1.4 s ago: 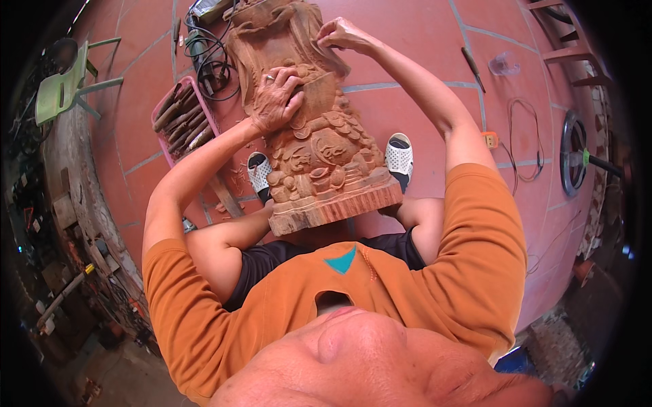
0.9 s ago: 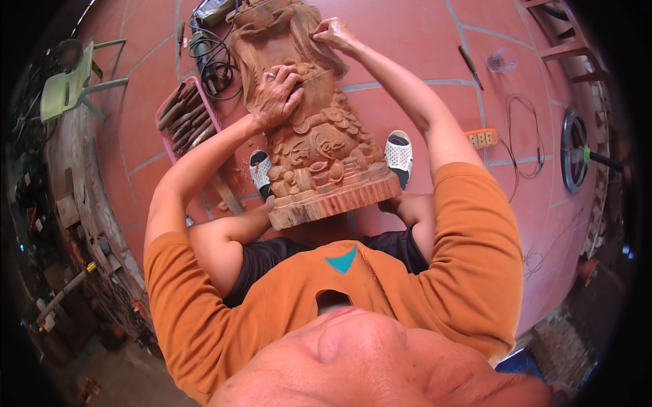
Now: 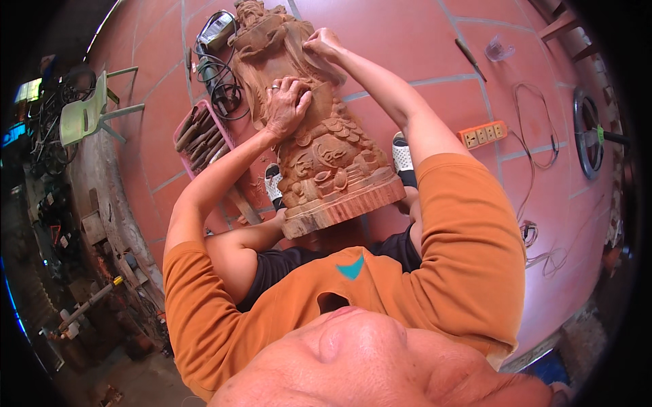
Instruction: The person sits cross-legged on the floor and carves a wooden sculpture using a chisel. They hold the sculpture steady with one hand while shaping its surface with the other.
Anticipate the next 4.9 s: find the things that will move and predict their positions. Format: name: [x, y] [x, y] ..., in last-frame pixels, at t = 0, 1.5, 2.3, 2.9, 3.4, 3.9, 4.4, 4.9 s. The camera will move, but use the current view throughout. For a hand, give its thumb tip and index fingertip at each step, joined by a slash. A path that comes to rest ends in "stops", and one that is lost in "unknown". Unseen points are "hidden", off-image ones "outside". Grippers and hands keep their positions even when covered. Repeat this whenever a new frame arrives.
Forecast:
small piece of sandpaper: [304, 47] [310, 57] [327, 68] [339, 78] [324, 60] [336, 75] [322, 60] [325, 66]
right hand: [301, 45]/[307, 46] [310, 55]/[318, 52] [324, 65]/[330, 63] [339, 75]/[343, 72] [326, 61]/[330, 58] [340, 73]/[338, 71] [322, 60]/[323, 56] [323, 64]/[326, 61]

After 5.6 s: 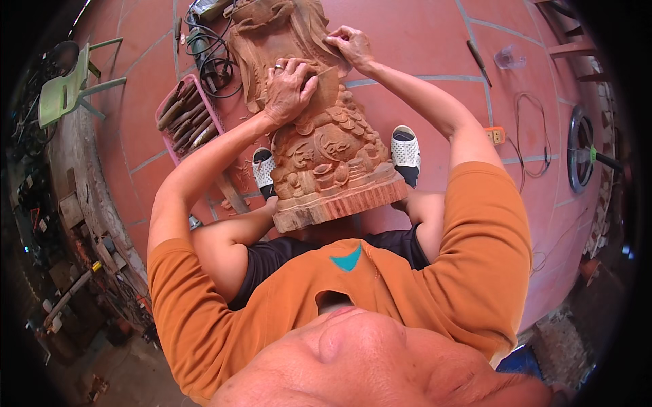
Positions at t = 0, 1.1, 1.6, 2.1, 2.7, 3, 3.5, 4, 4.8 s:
small piece of sandpaper: [325, 40] [330, 40] [318, 28] [316, 25] [314, 27] [314, 22] [333, 43] [314, 29] [334, 50]
right hand: [325, 38]/[328, 36] [328, 40]/[331, 39] [319, 28]/[326, 29] [316, 25]/[323, 26] [315, 28]/[322, 28] [313, 19]/[320, 19] [332, 43]/[338, 45] [315, 28]/[323, 26] [333, 49]/[340, 47]

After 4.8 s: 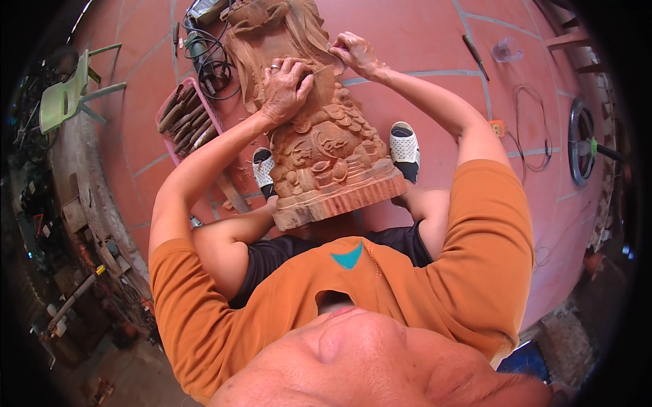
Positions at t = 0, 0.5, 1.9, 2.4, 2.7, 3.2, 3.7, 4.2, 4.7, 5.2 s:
small piece of sandpaper: [330, 50] [306, 25] [309, 23] [309, 24] [308, 24] [308, 25] [307, 21] [308, 23] [315, 34] [328, 49]
right hand: [329, 49]/[336, 46] [306, 23]/[313, 21] [307, 21]/[313, 19] unknown

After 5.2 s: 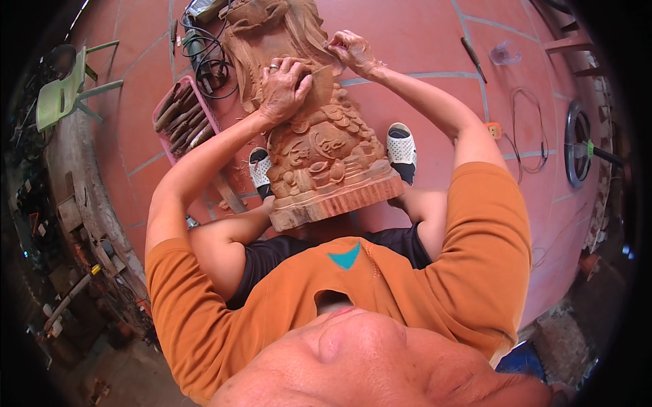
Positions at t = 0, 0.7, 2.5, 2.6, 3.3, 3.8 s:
small piece of sandpaper: [327, 48] [332, 49] [342, 64] [346, 67] [317, 34] [343, 59]
right hand: [329, 47]/[334, 44] [333, 48]/[337, 45] [343, 64]/[343, 63] [346, 69]/[346, 68] [322, 34]/[321, 30] [348, 59]/[349, 57]

